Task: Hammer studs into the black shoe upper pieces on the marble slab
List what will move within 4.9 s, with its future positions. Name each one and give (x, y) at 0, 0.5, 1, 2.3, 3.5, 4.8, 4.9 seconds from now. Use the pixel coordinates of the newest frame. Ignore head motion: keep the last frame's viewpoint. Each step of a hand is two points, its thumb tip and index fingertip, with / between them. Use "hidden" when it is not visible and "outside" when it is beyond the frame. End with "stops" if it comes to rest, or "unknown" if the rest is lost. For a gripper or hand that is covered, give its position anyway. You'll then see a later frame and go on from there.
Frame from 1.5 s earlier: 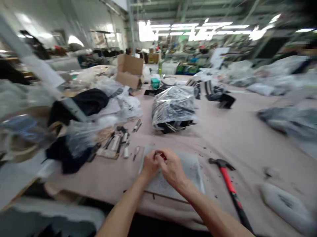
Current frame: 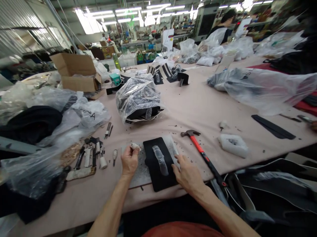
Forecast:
claw hammer with red and black handle: (200, 150) (200, 150) (200, 150) (194, 126) (197, 149) stops
punch tool with white wrapped handle: (135, 147) (144, 142) (151, 139) (154, 142) (154, 142) (148, 136) (151, 136)
left hand: (139, 148)/(139, 148) (147, 142)/(147, 141) (153, 140)/(152, 139) (155, 145)/(156, 146) (155, 145)/(156, 145) (151, 136)/(151, 137) (153, 136)/(153, 136)
right hand: (174, 165)/(172, 158) (161, 161)/(152, 157) (161, 159)/(154, 157) (191, 134)/(191, 141) (174, 155)/(167, 148) (159, 151)/(160, 149) (159, 151)/(159, 151)

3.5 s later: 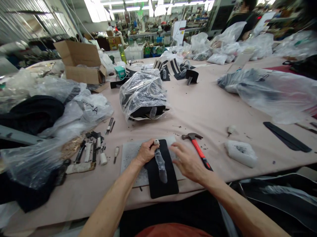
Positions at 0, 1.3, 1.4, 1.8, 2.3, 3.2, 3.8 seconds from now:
claw hammer with red and black handle: (200, 152) (200, 152) (200, 152) (200, 152) (200, 152) (179, 141) (191, 138)
punch tool with white wrapped handle: (156, 143) (150, 136) (154, 136) (156, 138) (158, 139) stops
left hand: (157, 146)/(159, 146) (154, 136)/(153, 137) (156, 137)/(156, 137) (159, 140)/(158, 139) (160, 142)/(161, 141) (161, 144)/(162, 144) (161, 144)/(162, 144)
right hand: (177, 159)/(170, 151) (161, 152)/(162, 151) (161, 153)/(161, 152) (161, 153)/(161, 152) (163, 152)/(162, 150) (185, 144)/(188, 148) (193, 146)/(196, 152)

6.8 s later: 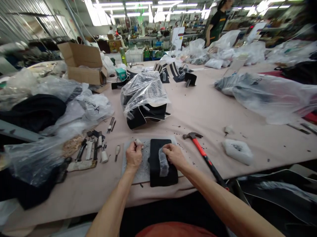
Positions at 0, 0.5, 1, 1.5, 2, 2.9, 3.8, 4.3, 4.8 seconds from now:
claw hammer with red and black handle: (202, 153) (202, 153) (202, 153) (202, 153) (202, 153) (178, 134) (195, 146) (201, 147) (201, 147)
punch tool with white wrapped handle: (138, 142) (139, 143) (153, 137) (155, 137) (156, 137) (157, 139) (157, 140) (152, 137) (139, 133)
left hand: (141, 145)/(141, 147) (142, 144)/(141, 146) (157, 137)/(155, 137) (158, 138)/(157, 139) (159, 139)/(158, 141) (158, 143)/(160, 143) (159, 143)/(160, 143) (155, 138)/(155, 139) (143, 131)/(141, 134)
right hand: (164, 148)/(163, 149) (161, 156)/(156, 152) (163, 159)/(156, 153) (163, 157)/(157, 153) (164, 157)/(156, 153) (180, 141)/(183, 146) (193, 149)/(194, 147) (159, 164)/(158, 166) (172, 157)/(168, 158)

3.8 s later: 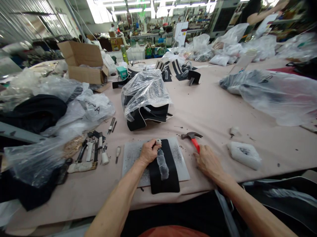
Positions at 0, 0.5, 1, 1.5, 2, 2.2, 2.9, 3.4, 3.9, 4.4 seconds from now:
claw hammer with red and black handle: (198, 149) (205, 152) (205, 152) (205, 152) (205, 152) (205, 152) (205, 152) (205, 152) (205, 152) (204, 149)
punch tool with white wrapped handle: (158, 142) (153, 139) (139, 135) (145, 140) (151, 139) (150, 137) (156, 141) (156, 141) (160, 145) (160, 144)
black upper piece with plastic-wrapped strap: (163, 166) (162, 167) (169, 167) (169, 159) (167, 166) (165, 167) (165, 171) stops
left hand: (159, 145)/(161, 145) (156, 140)/(156, 141) (143, 134)/(141, 136) (148, 140)/(147, 142) (153, 141)/(153, 143) (154, 138)/(153, 139) (159, 141)/(157, 140) (159, 143)/(159, 142) (160, 147)/(162, 146) (161, 147)/(162, 148)
right hand: (195, 152)/(196, 150) (160, 168)/(158, 170) (173, 161)/(169, 161) (171, 151)/(175, 142) (163, 152)/(170, 146) (162, 154)/(163, 145) (158, 160)/(162, 155) (158, 159)/(162, 156) (186, 150)/(187, 145) (199, 148)/(198, 153)

